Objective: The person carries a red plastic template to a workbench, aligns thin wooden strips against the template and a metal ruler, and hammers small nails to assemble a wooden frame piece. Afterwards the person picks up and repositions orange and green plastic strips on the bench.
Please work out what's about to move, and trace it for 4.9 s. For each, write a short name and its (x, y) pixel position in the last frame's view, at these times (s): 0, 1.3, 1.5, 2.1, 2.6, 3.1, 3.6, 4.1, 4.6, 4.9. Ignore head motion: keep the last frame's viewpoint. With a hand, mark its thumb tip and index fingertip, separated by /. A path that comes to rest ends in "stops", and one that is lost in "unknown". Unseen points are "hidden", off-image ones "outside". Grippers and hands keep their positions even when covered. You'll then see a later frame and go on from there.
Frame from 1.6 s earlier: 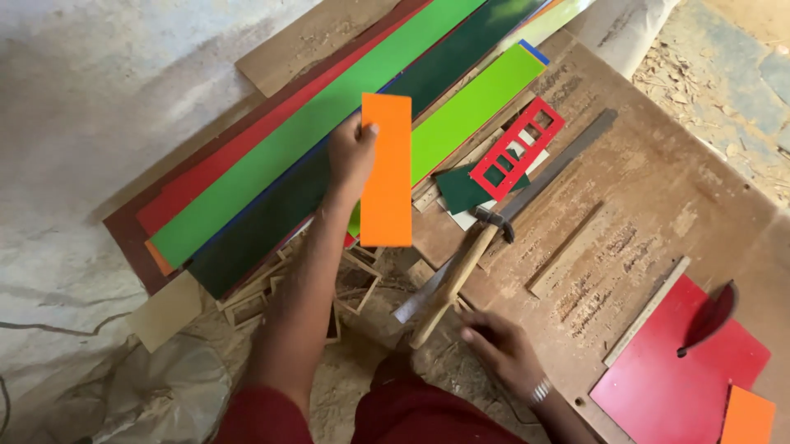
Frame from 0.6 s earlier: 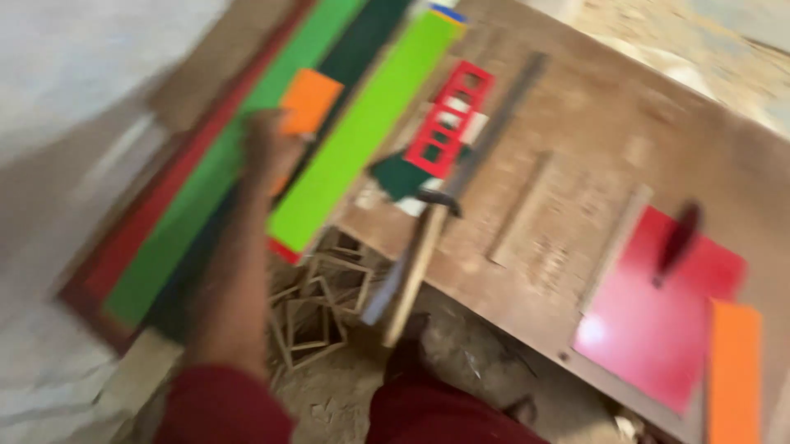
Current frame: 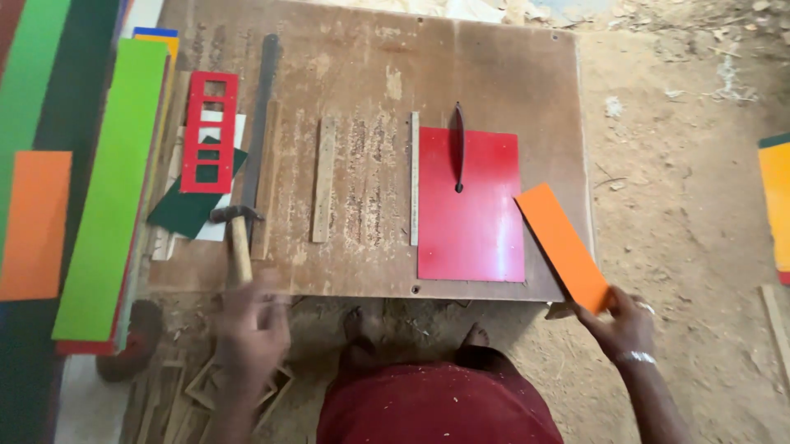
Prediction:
orange plastic rectangle: (564, 248) (404, 214) (399, 214) (403, 202) (406, 196) (406, 186) (407, 176) (408, 170) (407, 161) (403, 150)
left hand: (286, 298)/(273, 278) (402, 246)/(406, 208) (406, 241)/(409, 204) (402, 229)/(406, 195) (401, 223)/(403, 191) (399, 212)/(401, 183) (398, 203)/(400, 172) (398, 192)/(401, 164) (397, 181)/(401, 155) (397, 170)/(403, 143)
right hand: (578, 312)/(606, 298) (428, 269)/(434, 232) (418, 265)/(426, 228) (410, 252)/(421, 218) (412, 246)/(420, 214) (410, 236)/(418, 202) (409, 223)/(417, 191) (409, 215)/(419, 180) (403, 202)/(418, 171) (404, 192)/(417, 157)

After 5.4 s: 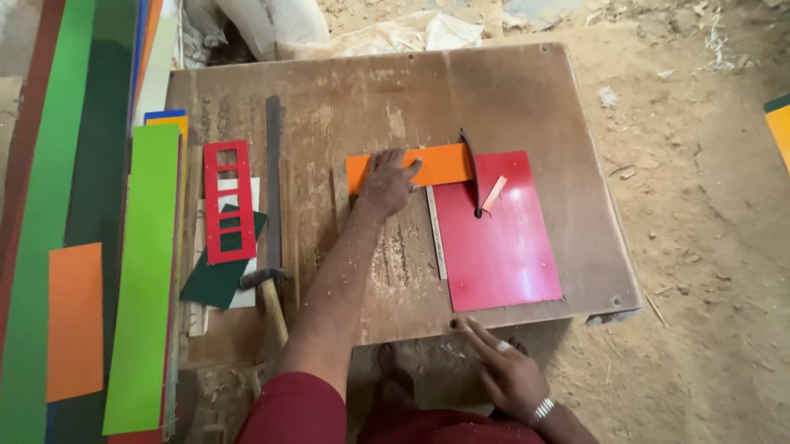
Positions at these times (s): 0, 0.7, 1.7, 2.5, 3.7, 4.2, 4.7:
orange plastic rectangle: (410, 168) (407, 166) (88, 304) (78, 316) stops
long lime green plastic strip: (143, 274) (143, 274) (143, 274) (126, 298) (503, 252) (489, 243) (480, 238)
left hand: (416, 188)/(418, 162) (408, 194)/(414, 157) (141, 300)/(117, 297) (166, 333)/(126, 309) (452, 284)/(455, 247) (441, 274)/(433, 234) (439, 268)/(429, 230)
right hand: (479, 367)/(468, 326) (522, 374)/(520, 336) (508, 320)/(502, 297) (511, 334)/(501, 314) (594, 277)/(604, 229) (576, 261)/(581, 215) (572, 249)/(572, 207)

